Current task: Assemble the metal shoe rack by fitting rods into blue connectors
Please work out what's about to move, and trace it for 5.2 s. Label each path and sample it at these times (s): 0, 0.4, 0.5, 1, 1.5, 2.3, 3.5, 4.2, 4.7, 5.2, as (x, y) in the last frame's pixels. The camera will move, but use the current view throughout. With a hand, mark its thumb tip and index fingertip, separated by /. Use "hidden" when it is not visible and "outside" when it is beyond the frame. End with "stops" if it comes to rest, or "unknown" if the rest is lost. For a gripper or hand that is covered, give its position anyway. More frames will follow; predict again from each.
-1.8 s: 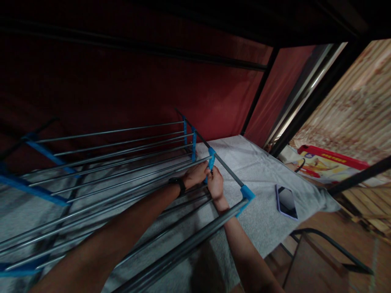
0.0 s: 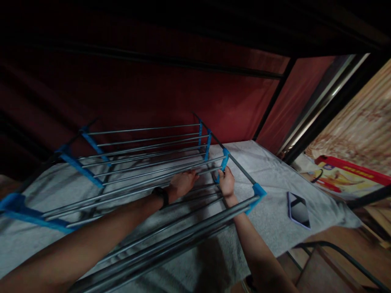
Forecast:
right hand: (221, 170)/(220, 172) (221, 171)/(222, 173) (221, 172)/(222, 171) (209, 267)/(200, 270) (120, 199)/(112, 198) (105, 199)/(111, 197) (98, 197)/(108, 194) (95, 195)/(104, 189) (91, 195)/(105, 191) (90, 197)/(101, 190)

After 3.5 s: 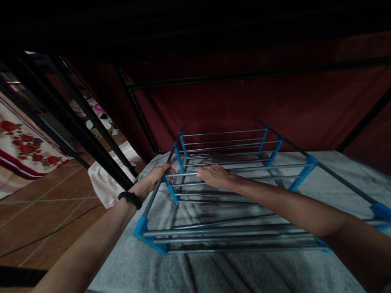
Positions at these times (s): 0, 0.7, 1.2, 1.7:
metal shoe rack with blue connectors: (232, 181) (222, 180) (223, 177) (222, 180)

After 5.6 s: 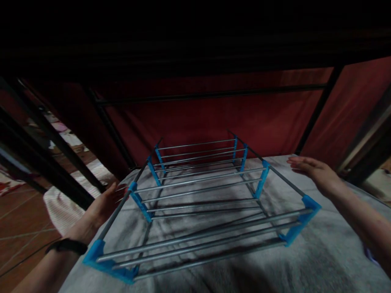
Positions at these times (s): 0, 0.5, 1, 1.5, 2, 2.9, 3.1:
right hand: (294, 163)/(289, 160) (197, 160)/(192, 158) (171, 164)/(170, 166) (171, 163)/(169, 163) (167, 164)/(169, 164) stops

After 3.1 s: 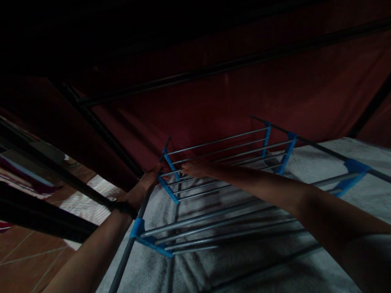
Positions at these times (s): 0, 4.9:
metal shoe rack with blue connectors: (232, 207) (245, 219)
left hand: (161, 165)/(165, 169) (125, 210)/(142, 209)
right hand: (182, 173)/(185, 173) (387, 170)/(371, 172)

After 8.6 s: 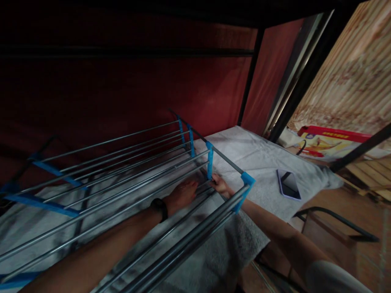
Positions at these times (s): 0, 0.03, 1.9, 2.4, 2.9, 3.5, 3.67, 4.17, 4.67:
left hand: (197, 195)/(200, 189) (198, 194)/(201, 188) (210, 179)/(209, 181) (210, 179)/(210, 181) (210, 177)/(210, 178) (209, 175)/(210, 176) stops
right hand: (210, 184)/(210, 183) (210, 184)/(210, 183) (210, 179)/(208, 177) (210, 180)/(208, 177) (210, 177)/(206, 173) stops

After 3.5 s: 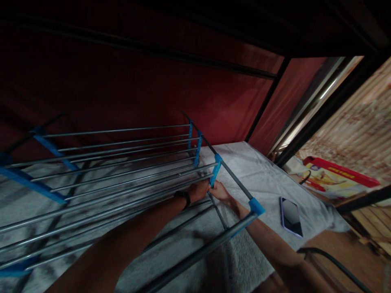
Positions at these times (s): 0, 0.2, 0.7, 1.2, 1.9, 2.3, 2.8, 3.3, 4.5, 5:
metal shoe rack with blue connectors: (136, 190) (136, 190) (136, 190) (136, 190) (136, 191) (137, 190) (135, 197) (143, 193) (137, 200) (137, 190)

